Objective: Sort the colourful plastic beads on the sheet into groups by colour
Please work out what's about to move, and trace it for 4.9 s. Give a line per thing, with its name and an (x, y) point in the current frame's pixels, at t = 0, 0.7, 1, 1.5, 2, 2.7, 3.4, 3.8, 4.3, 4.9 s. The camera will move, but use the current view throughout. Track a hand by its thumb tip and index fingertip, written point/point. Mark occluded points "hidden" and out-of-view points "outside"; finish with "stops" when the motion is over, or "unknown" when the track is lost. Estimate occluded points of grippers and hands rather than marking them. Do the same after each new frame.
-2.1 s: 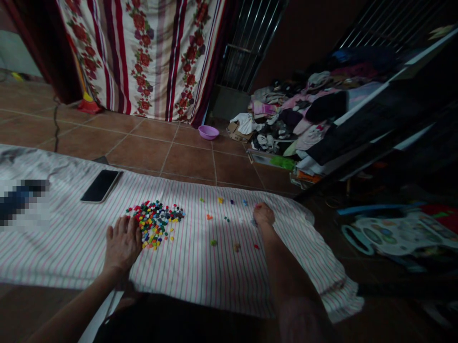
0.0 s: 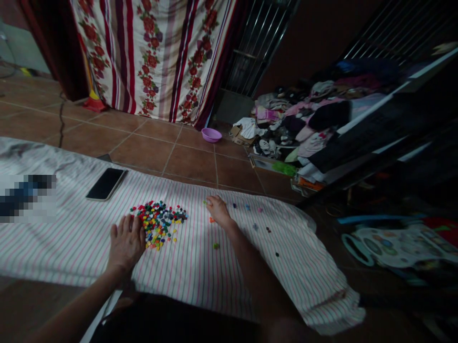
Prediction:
right hand: (210, 205)/(205, 200) (204, 202)/(201, 201) (200, 202)/(198, 199) (200, 200)/(199, 199) (213, 200)/(212, 196) (216, 203)/(214, 203) (213, 202)/(212, 202) (222, 200)/(218, 198) (233, 206)/(231, 205) (230, 207)/(226, 203)

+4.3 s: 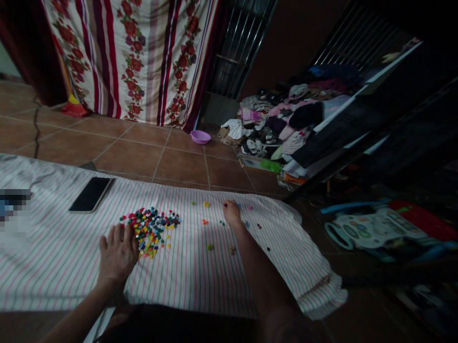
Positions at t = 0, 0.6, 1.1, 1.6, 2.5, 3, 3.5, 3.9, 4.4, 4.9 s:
left hand: (133, 238)/(128, 227) (134, 238)/(129, 226) (133, 238)/(128, 227) (133, 238)/(128, 227) (134, 237)/(128, 226) (133, 237)/(129, 227) (129, 242)/(130, 229) (128, 241)/(127, 228) (125, 242)/(125, 235) (125, 243)/(125, 236)
right hand: (225, 206)/(222, 205) (221, 207)/(217, 203) (238, 207)/(236, 202) (233, 207)/(230, 204) (214, 225)/(208, 220) (175, 255)/(167, 252) (175, 254)/(168, 251) (175, 252)/(171, 248) (170, 248)/(169, 245) (175, 247)/(173, 245)

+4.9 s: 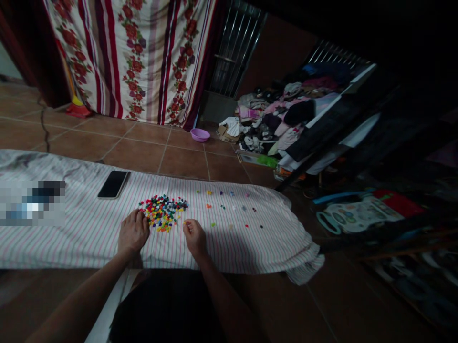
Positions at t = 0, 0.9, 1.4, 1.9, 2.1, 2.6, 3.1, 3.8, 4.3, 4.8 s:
yellow bead: (185, 223) (212, 193) (209, 193) (207, 194) (207, 194) hidden hidden hidden hidden hidden
green bead: (213, 225) (213, 225) (213, 225) (213, 225) (213, 225) (212, 225) (202, 215) (188, 206) (190, 199) (189, 199)
right hand: (186, 224)/(184, 223) (212, 195)/(210, 194) (211, 195)/(209, 195) (201, 201)/(197, 200) (189, 212)/(184, 210) (212, 226)/(211, 222) (203, 216)/(198, 214) (189, 208)/(183, 204) (189, 202)/(186, 199) (190, 201)/(186, 198)

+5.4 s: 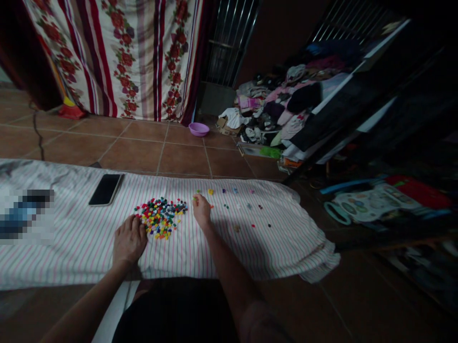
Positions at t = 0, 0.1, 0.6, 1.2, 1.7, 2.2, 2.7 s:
green bead: (195, 200) (195, 199) (200, 195) (201, 190) (199, 191) stops
right hand: (195, 201)/(192, 199) (195, 201)/(192, 199) (198, 197)/(195, 194) (201, 190)/(199, 189) (198, 193)/(196, 191) stops

